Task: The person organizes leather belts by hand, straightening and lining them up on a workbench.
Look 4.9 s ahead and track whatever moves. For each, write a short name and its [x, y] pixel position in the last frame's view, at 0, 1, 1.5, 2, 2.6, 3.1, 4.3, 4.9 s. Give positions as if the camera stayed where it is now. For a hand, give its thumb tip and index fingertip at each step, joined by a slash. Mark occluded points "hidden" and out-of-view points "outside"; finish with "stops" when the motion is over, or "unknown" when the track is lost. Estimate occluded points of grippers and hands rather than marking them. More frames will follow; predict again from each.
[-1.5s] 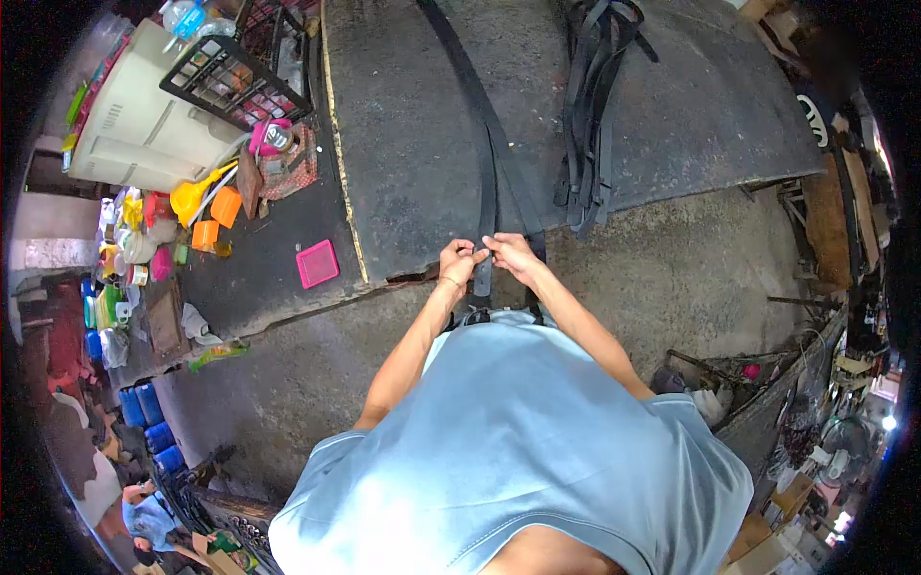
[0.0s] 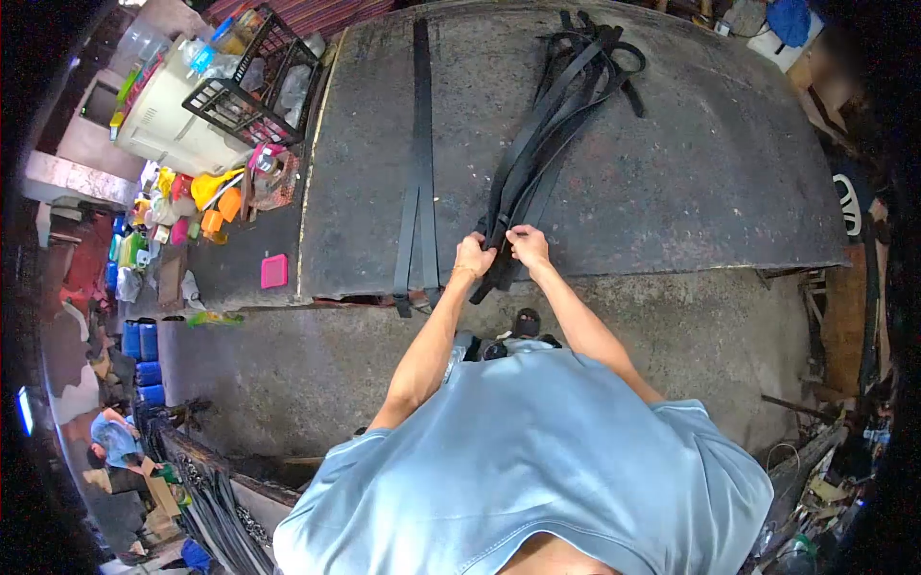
pair of black leather belts: [544, 115] [518, 108] [519, 103] [534, 128] [480, 124] [366, 62] [378, 139] [378, 139]
pair of black leather belts: hidden hidden hidden hidden hidden hidden [530, 133] [526, 113]
left hand: [495, 251]/[480, 239] [468, 226]/[478, 231] [478, 224]/[487, 227] [480, 239]/[481, 232] [344, 345]/[348, 328] [364, 266]/[357, 261] [478, 244]/[469, 239] [489, 234]/[482, 238]
right hand: [508, 232]/[516, 230] [496, 191]/[487, 197] [496, 191]/[489, 198] [541, 122]/[535, 122] [600, 8]/[587, 10] outside [575, 276]/[564, 274] [515, 176]/[512, 198]

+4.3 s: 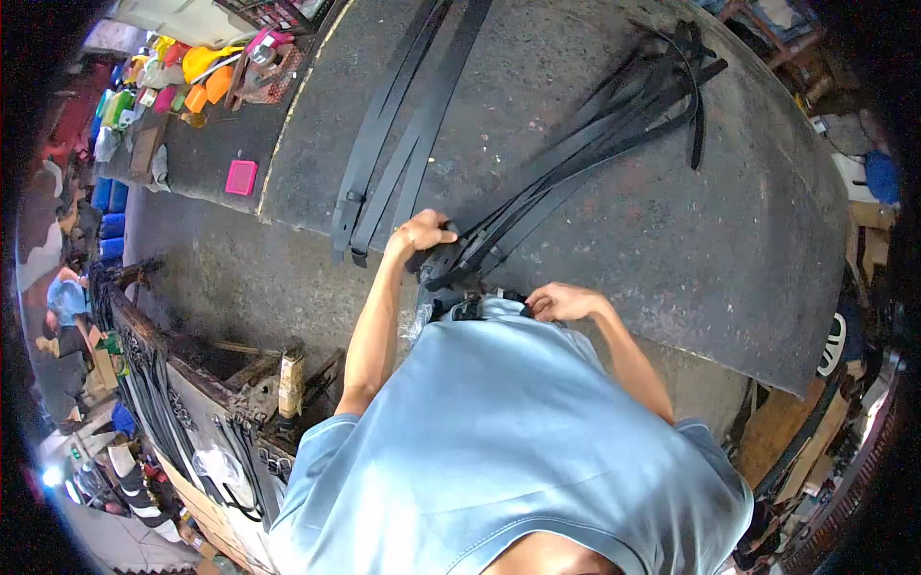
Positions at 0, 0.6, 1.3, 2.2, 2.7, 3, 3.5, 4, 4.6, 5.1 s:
pair of black leather belts: [568, 147] [570, 144] [469, 191] [421, 91] [411, 95] stops
pair of black leather belts: hidden hidden hidden hidden [576, 127] [574, 144] [573, 156] [583, 155] [559, 175] [541, 116]
left hand: [455, 238]/[449, 223] [467, 251]/[458, 248] [266, 382]/[263, 364] [403, 228]/[395, 221] [457, 220]/[439, 201] [485, 244]/[470, 218] [468, 266]/[461, 250] [473, 258]/[464, 248] [405, 293]/[396, 280] [331, 328]/[326, 309]
right hand: [538, 320]/[529, 308] [526, 194]/[512, 208] [662, 54]/[643, 44] [472, 108]/[471, 99] [573, 189]/[574, 190] [542, 182]/[549, 186] [536, 181]/[556, 183] [520, 203]/[539, 197] [627, 117]/[618, 108] outside

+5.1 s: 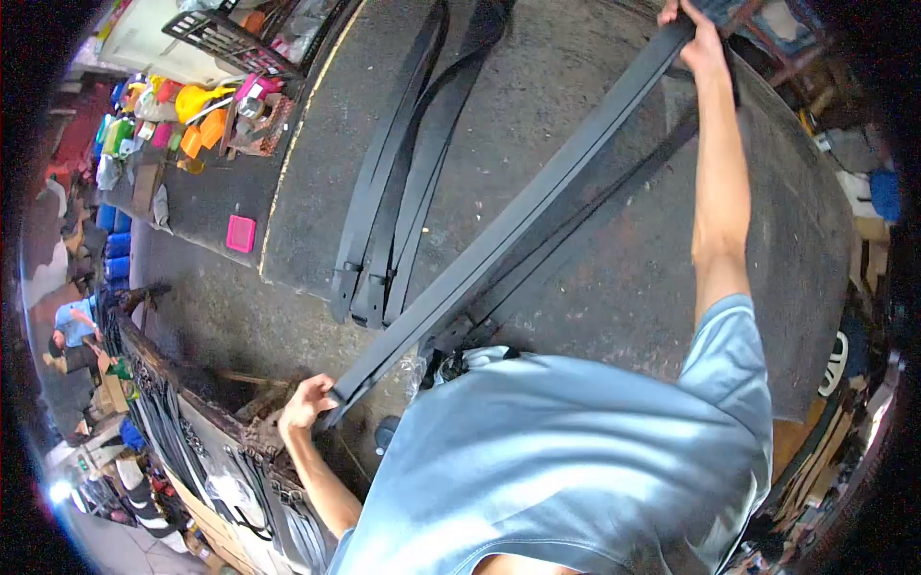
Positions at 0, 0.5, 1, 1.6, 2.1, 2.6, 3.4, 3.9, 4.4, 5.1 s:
pair of black leather belts: [532, 201] [480, 149] [469, 154] [469, 154] [469, 154] [469, 154] [469, 154] [469, 154] [469, 154] hidden
bunch of black leather belts: [587, 213] [587, 213] [565, 236] [571, 235] [586, 223] [584, 225] [590, 160] [524, 120] [516, 181] hidden
left hand: [337, 405]/[331, 389] [420, 306]/[410, 299] [459, 331]/[455, 316] [466, 326]/[459, 308] [477, 337]/[474, 316] [493, 341]/[492, 327] [415, 383]/[422, 362] [457, 313]/[452, 301] [437, 330]/[416, 332] [524, 483]/[533, 472]
right hand: outside [556, 39]/[562, 45] [515, 313]/[518, 311] [515, 317]/[522, 319] [508, 307]/[507, 310] [525, 292]/[520, 288] [702, 4]/outside [604, 9]/[621, 19] [547, 345]/[554, 334] [462, 518]/[464, 515]

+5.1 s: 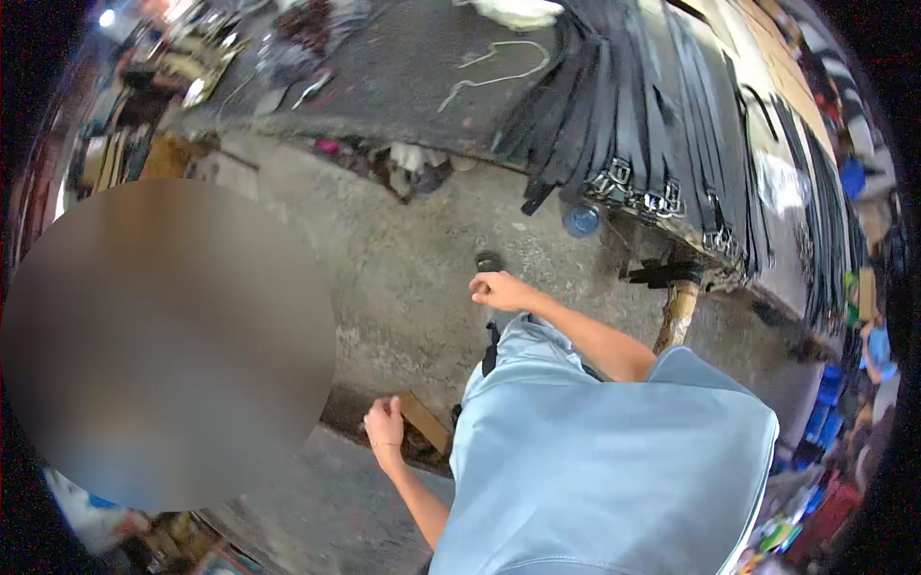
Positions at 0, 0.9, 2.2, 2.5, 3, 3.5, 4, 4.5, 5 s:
few black belts with silver buckles: hidden [636, 95] [670, 105] [683, 108] [682, 112] [682, 107] [686, 95] [687, 101] [712, 174]
left hand: [397, 399]/[390, 402] [582, 157]/[593, 152] [654, 170]/[644, 164] [661, 160]/[654, 160] [652, 156]/[651, 157] [661, 156]/[657, 160] [678, 158]/[675, 162] [679, 176]/[658, 178] [696, 121]/[709, 144]
right hand: [475, 301]/[473, 291] [546, 180]/[541, 188] [659, 157]/[663, 163] [683, 166]/[677, 164] [689, 173]/[681, 162] [691, 162]/[695, 160] [685, 142]/[678, 146] [678, 154]/[675, 152] [687, 261]/[686, 253]

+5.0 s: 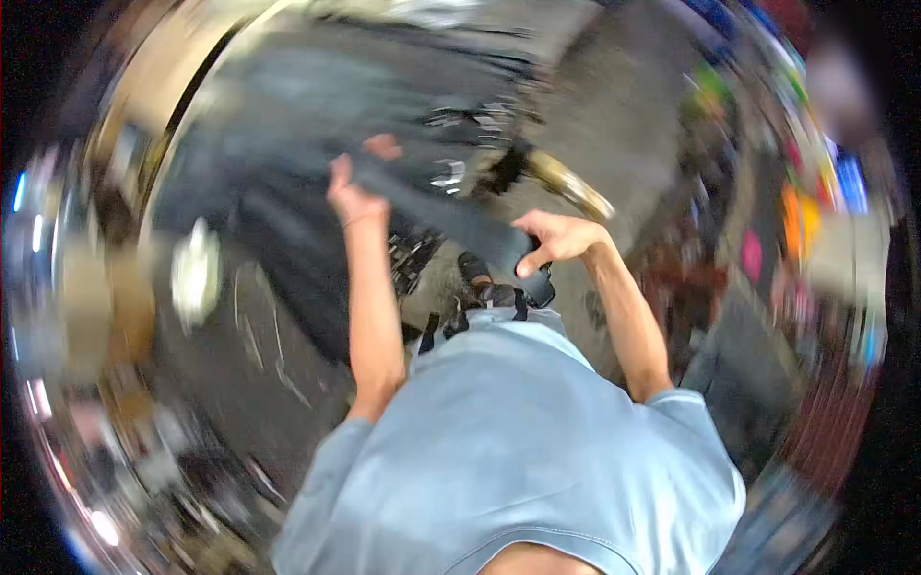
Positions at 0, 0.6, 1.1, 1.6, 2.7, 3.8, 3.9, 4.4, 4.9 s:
few black belts with silver buckles: [417, 204] [572, 407] [687, 515] hidden [644, 524] [652, 525] [652, 525] hidden hidden
left hand: [341, 156]/[373, 140] [482, 86]/[478, 95] [759, 571]/[753, 567] unknown
right hand: [520, 279]/[509, 259] [551, 532]/[556, 525] [490, 541]/[479, 535] unknown

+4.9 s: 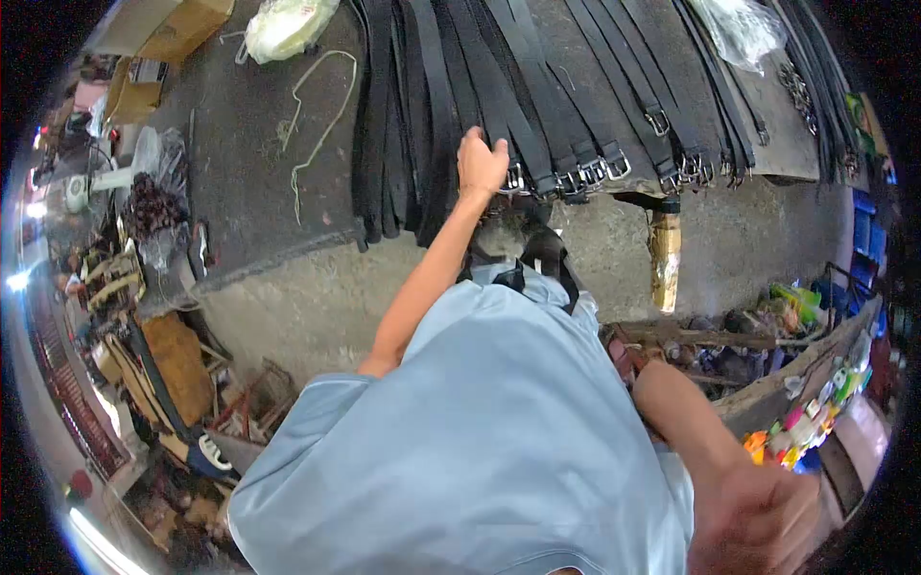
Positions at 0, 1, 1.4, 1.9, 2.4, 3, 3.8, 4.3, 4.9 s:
bundle of black belts with metal buckles: [482, 72] [482, 72] [473, 59] [469, 44] [446, 3] outside [429, 63] outside hidden
black belt with metal buckle: hidden hidden hidden [527, 51] [527, 47] [499, 34] [458, 89] stops
left hand: [503, 141]/[478, 133] [507, 137]/[470, 136] [507, 131]/[466, 123] [511, 127]/[496, 122] [494, 77]/[485, 68] outside [425, 174]/[433, 142] unknown
right hand: [737, 562]/[738, 547] [558, 139]/[578, 114] [535, 148]/[542, 126] [565, 121]/[568, 117] [559, 132]/[569, 129] [578, 120]/[561, 123] [527, 197]/[535, 182] [515, 153]/[535, 126] [515, 155]/[535, 127]

